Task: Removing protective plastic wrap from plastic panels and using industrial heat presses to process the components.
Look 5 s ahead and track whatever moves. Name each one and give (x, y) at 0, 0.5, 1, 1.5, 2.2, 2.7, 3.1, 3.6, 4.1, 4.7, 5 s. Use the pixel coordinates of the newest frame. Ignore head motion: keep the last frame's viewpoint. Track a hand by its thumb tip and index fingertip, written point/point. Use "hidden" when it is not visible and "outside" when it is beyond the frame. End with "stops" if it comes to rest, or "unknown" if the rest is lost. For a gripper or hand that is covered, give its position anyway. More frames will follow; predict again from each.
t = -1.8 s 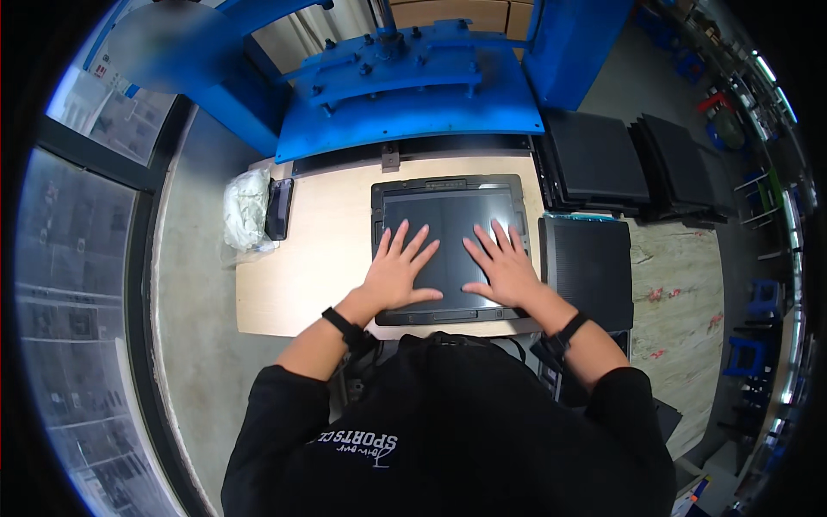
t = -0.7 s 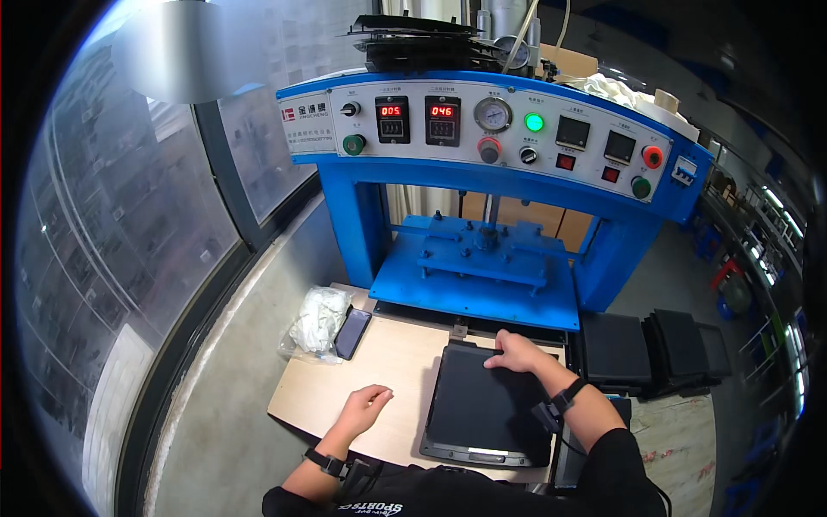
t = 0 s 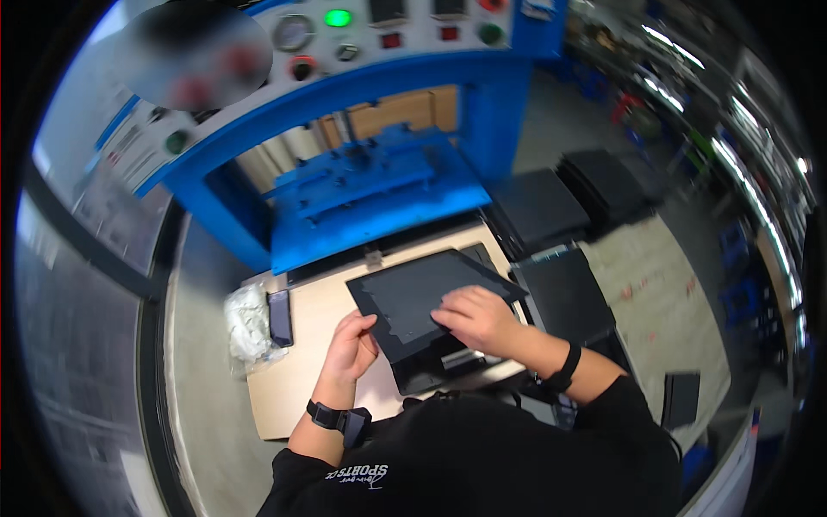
thin black plastic panel: (424, 297) (466, 301) (511, 275) (560, 267) (544, 270) (547, 271) (540, 276) (540, 271) (559, 283) (607, 319) (599, 294)
left hand: (372, 317)/(384, 303) (408, 299)/(425, 289) (437, 316)/(450, 311) outside/(768, 427) (717, 415)/(749, 327) (579, 491)/(684, 379) outside/(603, 492) (444, 319)/(437, 316) (364, 247)/(353, 237) (472, 201)/(470, 202) (368, 231)/(367, 233)
right hand: (455, 327)/(439, 313) (508, 330)/(502, 312) (542, 307)/(546, 294) (598, 306)/(597, 294) (589, 305)/(585, 294) (588, 308)/(586, 302) (580, 308)/(578, 304) (583, 305)/(580, 298) (594, 325)/(596, 317) (626, 372)/(628, 364) (622, 353)/(624, 347)

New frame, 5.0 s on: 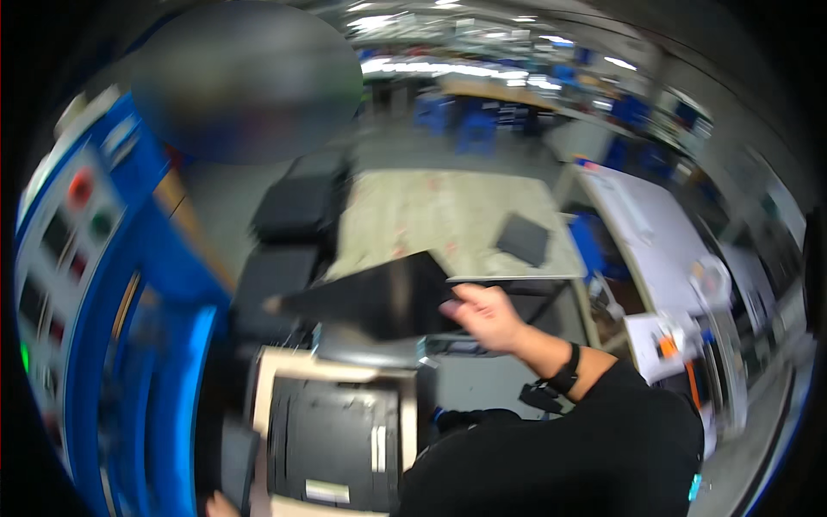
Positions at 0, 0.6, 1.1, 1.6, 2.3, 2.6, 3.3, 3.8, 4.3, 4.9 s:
thin black plastic panel: (377, 301) (247, 435) hidden hidden hidden hidden hidden hidden hidden hidden
gray vented plastic panel: (236, 465) (326, 459) stops
left hand: (215, 461)/(217, 462) outside outside unknown
right hand: (448, 310)/(443, 303) (276, 401)/(254, 415) (210, 434)/(197, 437) (199, 440)/(195, 433) (200, 459)/(194, 451) (199, 462)/(192, 456) (241, 445)/(219, 434) (240, 410)/(212, 398) (153, 376)/(118, 357) (378, 405)/(365, 394)

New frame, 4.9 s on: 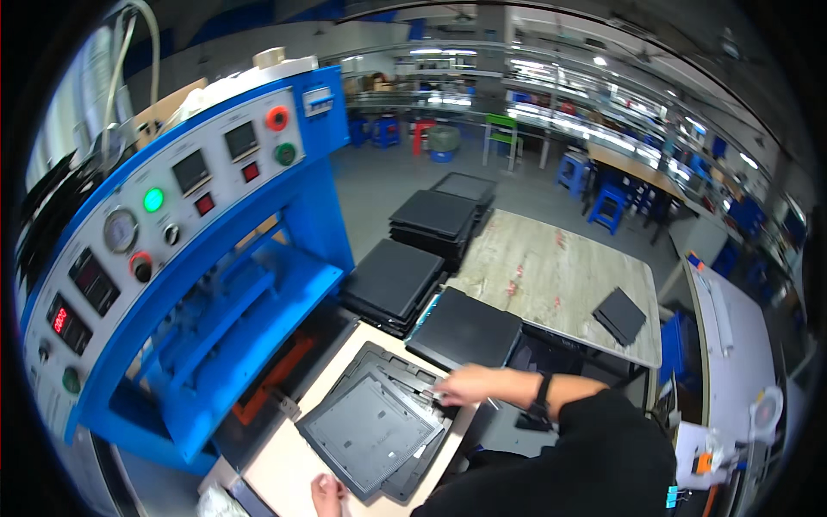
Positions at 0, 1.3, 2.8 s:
gray vented plastic panel: (368, 432) (617, 394) (631, 363)
left hand: (329, 478)/(327, 475) (615, 417)/(605, 426) (590, 344)/(587, 323)
right hand: (443, 406)/(436, 393) (668, 386)/(655, 378) (679, 380)/(680, 360)

